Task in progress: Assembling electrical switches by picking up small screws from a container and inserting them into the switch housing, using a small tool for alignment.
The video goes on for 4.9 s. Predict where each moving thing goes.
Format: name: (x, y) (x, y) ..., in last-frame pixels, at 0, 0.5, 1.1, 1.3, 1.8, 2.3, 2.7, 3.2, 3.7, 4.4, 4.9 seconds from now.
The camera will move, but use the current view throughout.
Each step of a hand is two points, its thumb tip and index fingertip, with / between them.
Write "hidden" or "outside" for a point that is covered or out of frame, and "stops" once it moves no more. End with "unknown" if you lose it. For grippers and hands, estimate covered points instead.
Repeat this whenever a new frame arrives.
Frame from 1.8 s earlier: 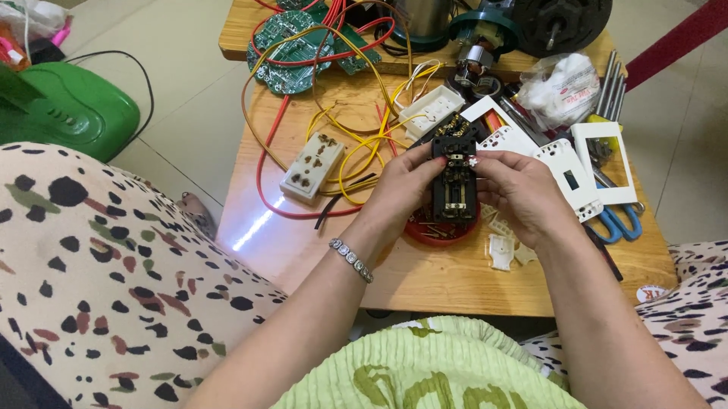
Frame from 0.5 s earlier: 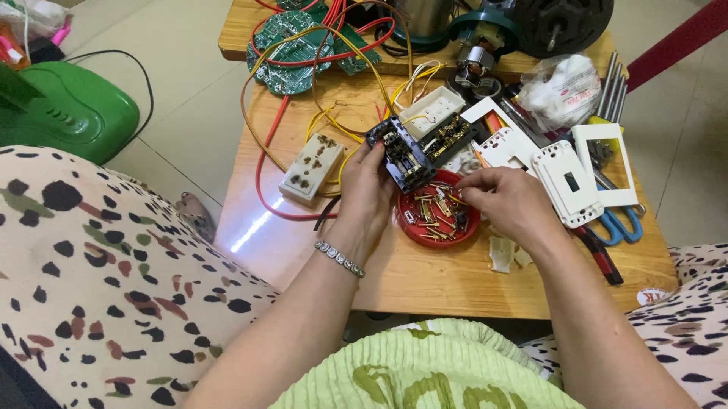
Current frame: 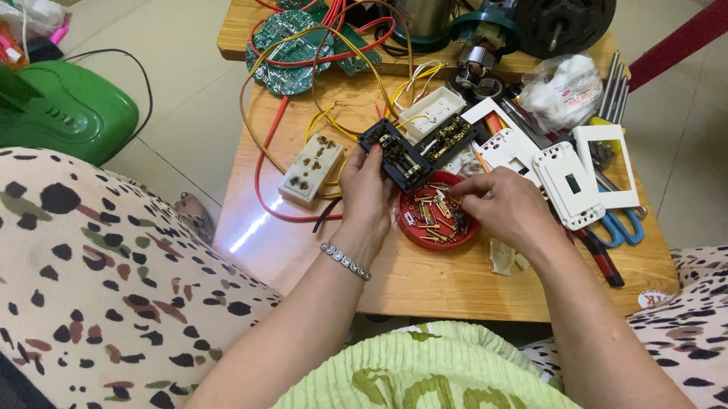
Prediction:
black switch housing: (396, 155) (396, 154) (395, 154) (395, 153) (395, 152) (402, 156) (414, 167) stops
left hand: (378, 145)/(368, 138) (379, 142)/(371, 135) (380, 141)/(370, 134) (380, 142)/(370, 134) (380, 141)/(370, 134) (385, 142)/(376, 134) (399, 152)/(394, 141) stops
right hand: (467, 205)/(455, 196) (439, 196)/(434, 190) (436, 197)/(433, 193) (439, 195)/(436, 192) (444, 196)/(440, 193) (440, 199)/(440, 196) (469, 176)/(465, 177) (452, 186)/(448, 188) (440, 191)/(444, 187) (450, 182)/(447, 183) (444, 189)/(436, 178)

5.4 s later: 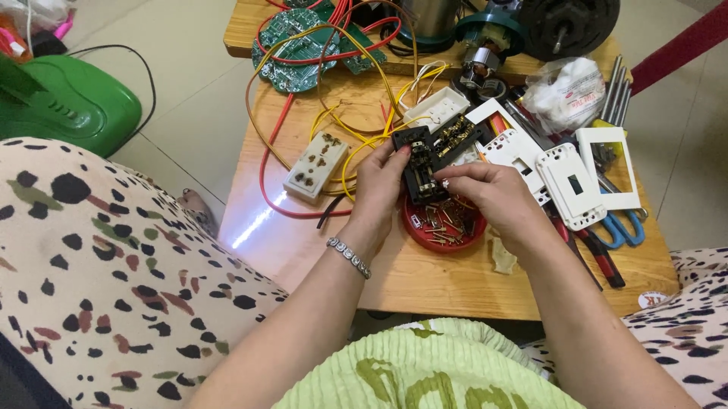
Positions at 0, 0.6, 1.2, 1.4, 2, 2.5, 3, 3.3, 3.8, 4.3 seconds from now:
right hand: (446, 189)/(441, 173) (445, 187)/(437, 174) (444, 186)/(435, 172) (443, 190)/(435, 174) (469, 175)/(457, 157) (469, 175)/(458, 152) (474, 186)/(465, 174) (477, 194)/(461, 187) (483, 195)/(463, 192) (483, 197)/(465, 196)

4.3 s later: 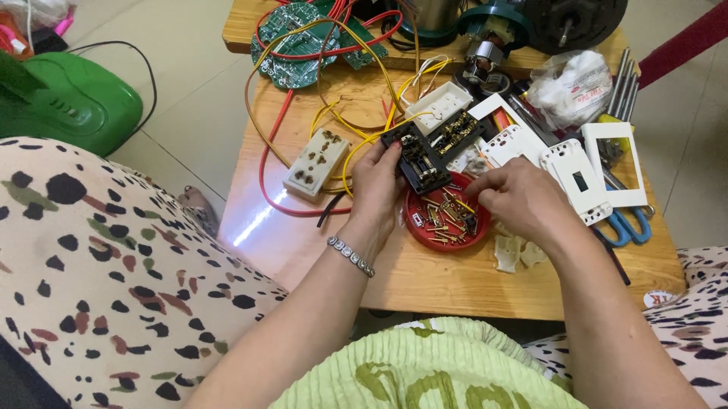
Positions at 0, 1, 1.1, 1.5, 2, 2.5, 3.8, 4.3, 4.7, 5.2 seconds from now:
black switch housing: (415, 158) (415, 158) (414, 158) (416, 159) (414, 161) (414, 163) (418, 162) (422, 163) (424, 169) (424, 170)
right hand: (483, 198)/(465, 197) (468, 194)/(469, 193) (476, 187)/(475, 187) (471, 183)/(468, 172) (483, 173)/(479, 167) (482, 164)/(476, 157) (473, 190)/(468, 189) (469, 167)/(465, 166) (455, 179)/(448, 177) (452, 186)/(443, 183)

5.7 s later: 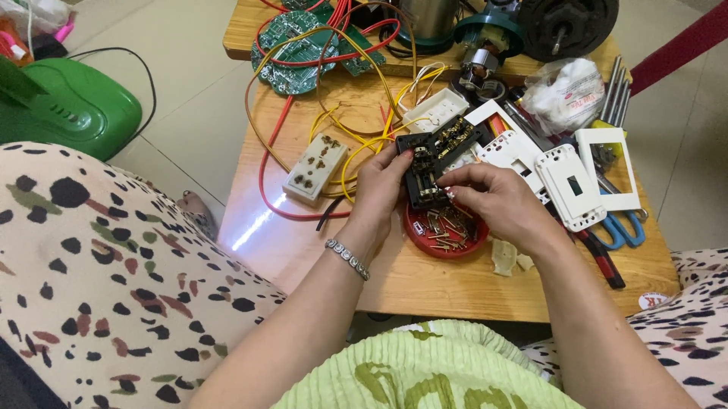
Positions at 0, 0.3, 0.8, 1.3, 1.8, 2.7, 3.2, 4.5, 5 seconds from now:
right hand: (452, 198)/(441, 188) (451, 198)/(445, 189) (468, 187)/(462, 181) (485, 192)/(479, 188) (456, 184)/(451, 181) (451, 190)/(449, 188) (479, 187)/(478, 186) (498, 203)/(478, 200) (489, 206)/(471, 203)

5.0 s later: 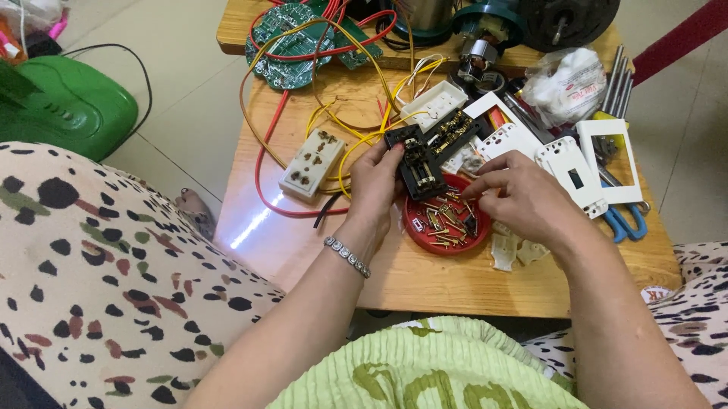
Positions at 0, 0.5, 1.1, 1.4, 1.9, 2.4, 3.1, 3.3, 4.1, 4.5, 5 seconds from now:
right hand: (488, 204)/(469, 201) (470, 206)/(460, 202) (467, 209)/(465, 208) (463, 209)/(463, 209) (473, 190)/(471, 186) (469, 206)/(469, 206) (465, 210)/(459, 210) (463, 211)/(459, 210) (472, 170)/(466, 160) (472, 170)/(459, 158) (473, 172)/(464, 150)

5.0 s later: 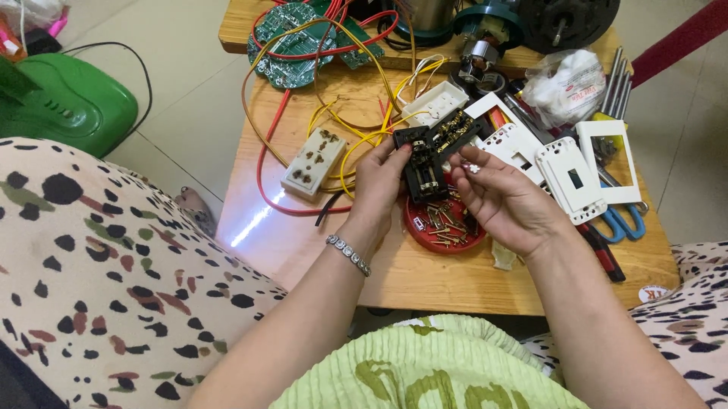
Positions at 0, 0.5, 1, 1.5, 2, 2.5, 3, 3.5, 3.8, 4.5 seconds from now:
black switch housing: (421, 165) (420, 166) (420, 168) (422, 167) (431, 168) (447, 182) (448, 187) (449, 182) (447, 185) (443, 183)
left hand: (406, 145)/(399, 133) (406, 149)/(396, 137) (408, 149)/(399, 137) (409, 149)/(400, 136) (419, 147)/(413, 133) (448, 163)/(439, 142) (451, 170)/(443, 147) (451, 166)/(444, 139) stops
right hand: (474, 170)/(465, 148) (479, 169)/(468, 152) (473, 172)/(462, 149) (470, 170)/(466, 154) (476, 161)/(472, 147) (469, 166)/(475, 144) (475, 174)/(486, 140) (473, 167)/(487, 139) (472, 171)/(487, 142) (469, 174)/(474, 150)

